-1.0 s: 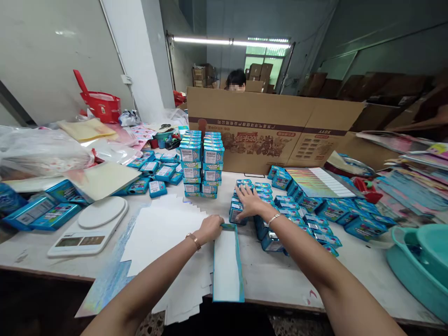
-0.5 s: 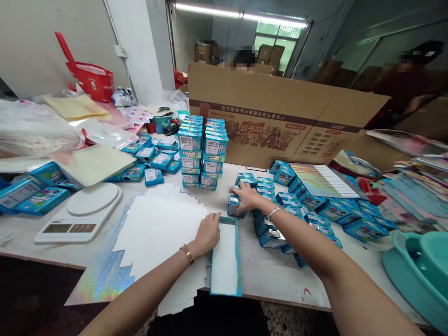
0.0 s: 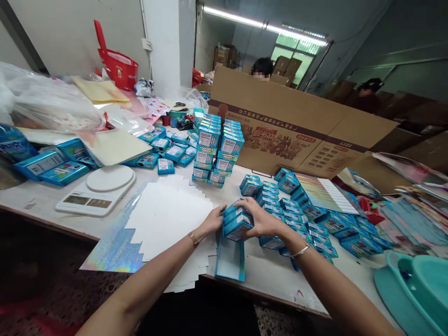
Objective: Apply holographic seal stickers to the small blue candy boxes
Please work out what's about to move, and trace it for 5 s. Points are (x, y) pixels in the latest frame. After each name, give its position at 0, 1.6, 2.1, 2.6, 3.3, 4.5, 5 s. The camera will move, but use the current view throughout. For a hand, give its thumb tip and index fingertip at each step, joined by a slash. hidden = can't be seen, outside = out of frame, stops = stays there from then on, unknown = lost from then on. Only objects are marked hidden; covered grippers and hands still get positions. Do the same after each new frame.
blue cardboard display tray: (230, 256) (236, 258) (232, 259) (234, 259) (237, 259) (238, 252) (235, 189)
bunch of small blue candy boxes: (237, 221) (240, 208) (240, 208) (240, 208) (240, 208) (244, 206) (244, 165)
bunch of small blue candy boxes: (251, 186) (251, 239) (238, 235) (240, 233) (243, 229) (245, 228) (241, 174)
small blue candy box: hidden hidden hidden (274, 245) (245, 247) (241, 244) (236, 183)
left hand: (223, 217)/(231, 208) (229, 238)/(236, 212) (231, 247)/(232, 213) unknown
right hand: (244, 236)/(234, 206) (256, 255)/(255, 218) (244, 252)/(242, 218) (285, 253)/(274, 238) (248, 256)/(241, 238) (243, 254)/(244, 239) (235, 186)/(236, 177)

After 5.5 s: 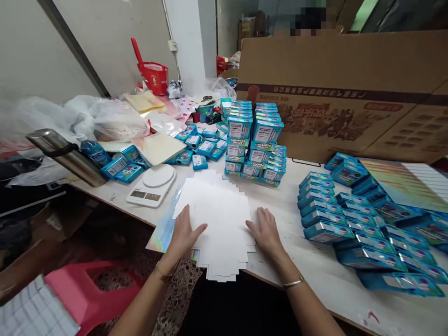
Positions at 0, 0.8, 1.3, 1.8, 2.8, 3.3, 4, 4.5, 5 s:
white and blue foldable tray card: (221, 224) (226, 243) (253, 245) (263, 260) (258, 268) (257, 272) (232, 249) (239, 246) (244, 249)
left hand: (204, 223)/(190, 206) (206, 203)/(208, 189) (227, 210)/(233, 197) (244, 205)/(244, 201) (250, 201)/(248, 192) (247, 197)/(249, 196) (236, 228)/(237, 229) (240, 231)/(241, 225) (230, 230)/(236, 234)
right hand: (247, 219)/(255, 207) (267, 230)/(260, 208) (282, 233)/(278, 212) (272, 210)/(268, 213) (262, 210)/(253, 210) (250, 210)/(247, 209) (269, 240)/(266, 221) (263, 237)/(256, 224) (262, 232)/(258, 234)

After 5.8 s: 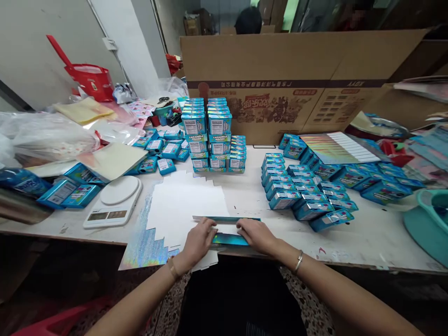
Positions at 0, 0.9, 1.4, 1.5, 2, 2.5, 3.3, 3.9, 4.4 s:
white and blue foldable tray card: (227, 231) (233, 230) (232, 244) (233, 244) (222, 234) (223, 229) (221, 227) (226, 244) (229, 245)
left hand: (214, 230)/(217, 232) (215, 237)/(224, 241) (213, 211)/(208, 200) (221, 216)/(208, 201) (227, 219)/(228, 209) (200, 220)/(203, 221) (201, 217)/(207, 218) (221, 221)/(215, 206) (225, 209)/(228, 204)
right hand: (240, 231)/(237, 232) (243, 247)/(242, 247) (236, 207)/(233, 198) (238, 209)/(233, 201) (239, 210)/(236, 190) (233, 221)/(235, 215) (231, 209)/(228, 212) (247, 213)/(251, 206) (246, 212)/(239, 209)

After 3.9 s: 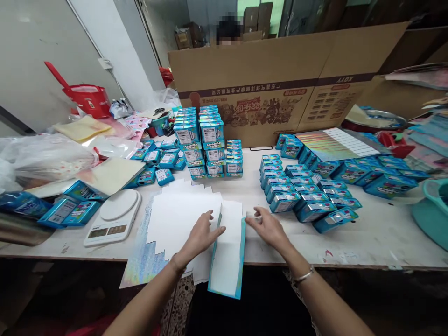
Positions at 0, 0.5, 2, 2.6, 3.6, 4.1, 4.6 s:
white and blue foldable tray card: (228, 252) (231, 252) (244, 253) (254, 233) (262, 239) (258, 237) hidden
bunch of small blue candy boxes: (281, 195) (281, 195) (281, 195) (277, 196) (253, 211) (250, 206) hidden
left hand: (221, 228)/(214, 212) (224, 215)/(227, 210) (225, 214)/(233, 210) (250, 193)/(252, 181) (243, 218)/(241, 197) (248, 224)/(240, 192) unknown
right hand: (247, 217)/(251, 209) (247, 216)/(239, 213) (239, 222)/(236, 209) (282, 211)/(270, 178) (263, 226)/(244, 191) (257, 216)/(246, 182) (271, 190)/(265, 163)

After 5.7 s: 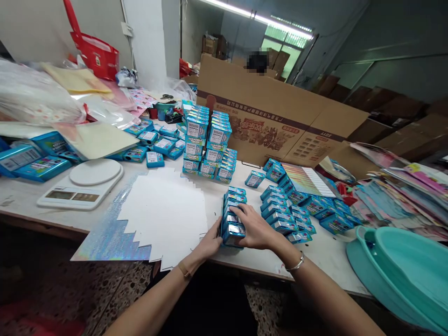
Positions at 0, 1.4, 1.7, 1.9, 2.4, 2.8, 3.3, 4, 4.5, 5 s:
white and blue foldable tray card: (231, 243) (229, 238) (230, 238) (232, 240) (238, 170) (230, 167) stops
white and blue foldable tray card: (168, 213) (168, 213) (168, 213) (168, 213) (168, 213) (168, 213) (172, 218) (205, 232) (237, 247) (234, 246)
bunch of small blue candy boxes: (236, 198) (239, 195) (239, 195) (238, 196) (245, 138) (235, 140) stops
bunch of small blue candy boxes: (234, 225) (234, 221) (233, 222) (234, 224) (241, 155) (234, 154) stops
left hand: (226, 239)/(225, 214) (239, 240)/(222, 211) (230, 224)/(222, 210) (233, 226)/(224, 211) (245, 151)/(236, 144) (200, 198)/(193, 186) (168, 221)/(151, 204) (188, 203)/(195, 190) (216, 202)/(217, 194) (222, 203)/(222, 202)
right hand: (236, 243)/(229, 209) (240, 222)/(247, 209) (247, 226)/(247, 210) (254, 230)/(246, 216) (251, 155)/(247, 149) (240, 174)/(239, 171) (190, 209)/(198, 200) (234, 213)/(230, 193) (257, 216)/(250, 210) (248, 209)/(243, 208)

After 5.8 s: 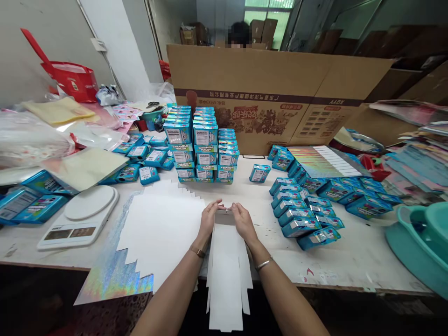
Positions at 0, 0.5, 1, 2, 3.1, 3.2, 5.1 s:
white and blue foldable tray card: (227, 269) (228, 272) (225, 255) (228, 266) (230, 254) (227, 252) (240, 260)
left hand: (220, 202)/(224, 205) (222, 202)/(223, 199) (221, 233)/(225, 234) (220, 243)/(219, 245) (225, 253)/(226, 235) (226, 259)/(228, 245) (232, 232)/(224, 209)
right hand: (233, 204)/(228, 211) (221, 217)/(223, 212) unknown

